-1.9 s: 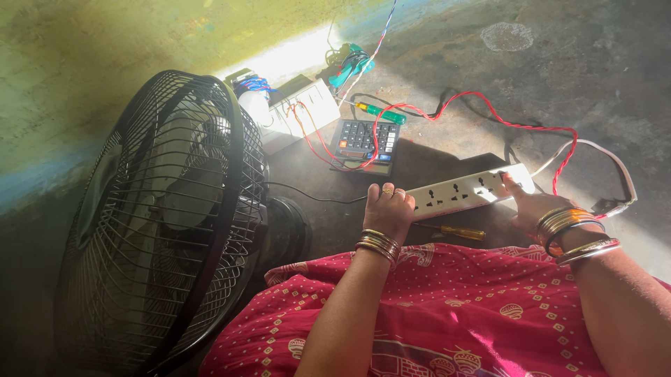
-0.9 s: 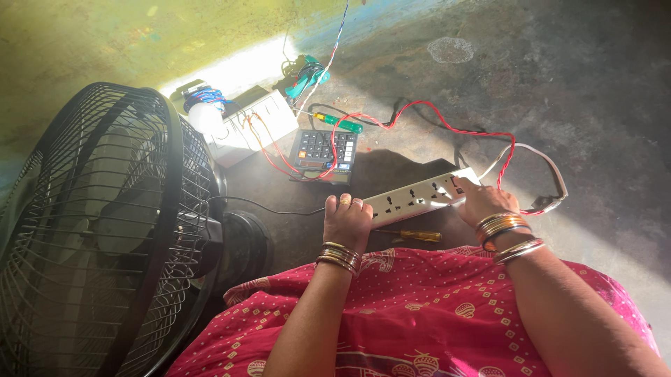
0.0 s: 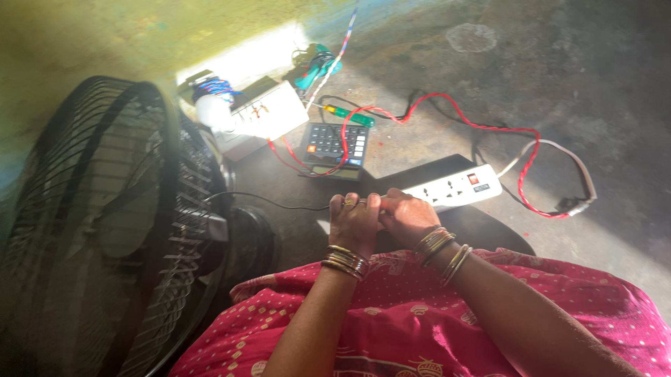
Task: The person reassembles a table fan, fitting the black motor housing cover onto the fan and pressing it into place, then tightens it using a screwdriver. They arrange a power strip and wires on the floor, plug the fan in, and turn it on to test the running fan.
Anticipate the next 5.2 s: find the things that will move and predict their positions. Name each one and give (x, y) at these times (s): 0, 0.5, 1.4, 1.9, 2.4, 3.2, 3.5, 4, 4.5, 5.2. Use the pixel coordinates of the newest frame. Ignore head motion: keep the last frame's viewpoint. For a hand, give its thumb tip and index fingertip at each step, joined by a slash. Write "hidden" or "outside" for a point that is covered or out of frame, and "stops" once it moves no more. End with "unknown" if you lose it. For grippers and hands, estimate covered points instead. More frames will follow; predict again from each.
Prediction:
black table fan: (121, 230) (121, 230) (97, 250) (88, 252) (66, 262) stops
white power strip: (428, 196) (432, 205) (423, 209) (426, 202) (422, 204) (399, 203) (378, 207) (371, 208) stops
thin black fan cord: (275, 203) (338, 215) (321, 220) (340, 220) (282, 220) (318, 237) hidden hidden hidden hidden
left hand: (383, 218)/(375, 203) (260, 249)/(224, 218) (258, 235)/(249, 203) (310, 243)/(303, 212) (348, 243)/(342, 229) (313, 240)/(308, 232) (295, 210)/(291, 203) (305, 222)/(305, 221) (309, 223)/(312, 224) (310, 217)/(314, 218)
right hand: (378, 217)/(380, 209) (378, 221)/(377, 219) (361, 228)/(363, 223) (364, 222)/(364, 221) (405, 212)/(391, 183) (417, 215)/(400, 182) (401, 226)/(380, 184) (395, 231)/(376, 185) stops

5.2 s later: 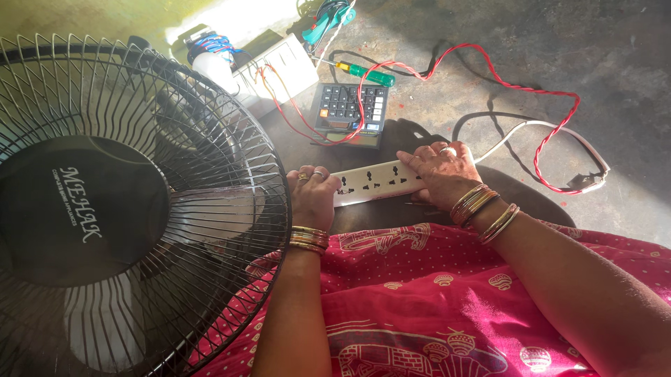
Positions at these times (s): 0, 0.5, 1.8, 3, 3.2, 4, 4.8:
left hand: (333, 186)/(337, 187) (333, 187)/(338, 185) (342, 182)/(344, 179) (343, 184)/(344, 181) (343, 184)/(344, 181) (344, 184)/(346, 184) (366, 235)/(369, 197)
right hand: (416, 202)/(400, 154) (418, 202)/(402, 155) (449, 164)/(460, 156) (454, 162)/(463, 155) (454, 159)/(465, 151) (451, 164)/(458, 156) (439, 172)/(437, 164)

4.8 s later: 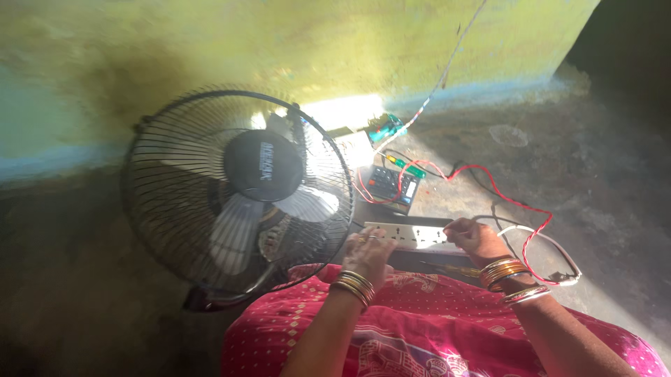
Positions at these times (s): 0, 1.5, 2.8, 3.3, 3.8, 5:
black table fan: (246, 194) (278, 201) (296, 194) (309, 172) (308, 149) (297, 149)
left hand: (387, 270)/(395, 240) (211, 196)/(175, 191) (254, 232)/(252, 241) (238, 203)/(228, 213) (289, 205)/(250, 209) (300, 223)/(289, 230)
right hand: (449, 235)/(447, 231) (348, 185)/(375, 141) (352, 313)/(364, 230) (400, 230)/(398, 182) (409, 165)/(405, 139) (457, 255)/(454, 240)

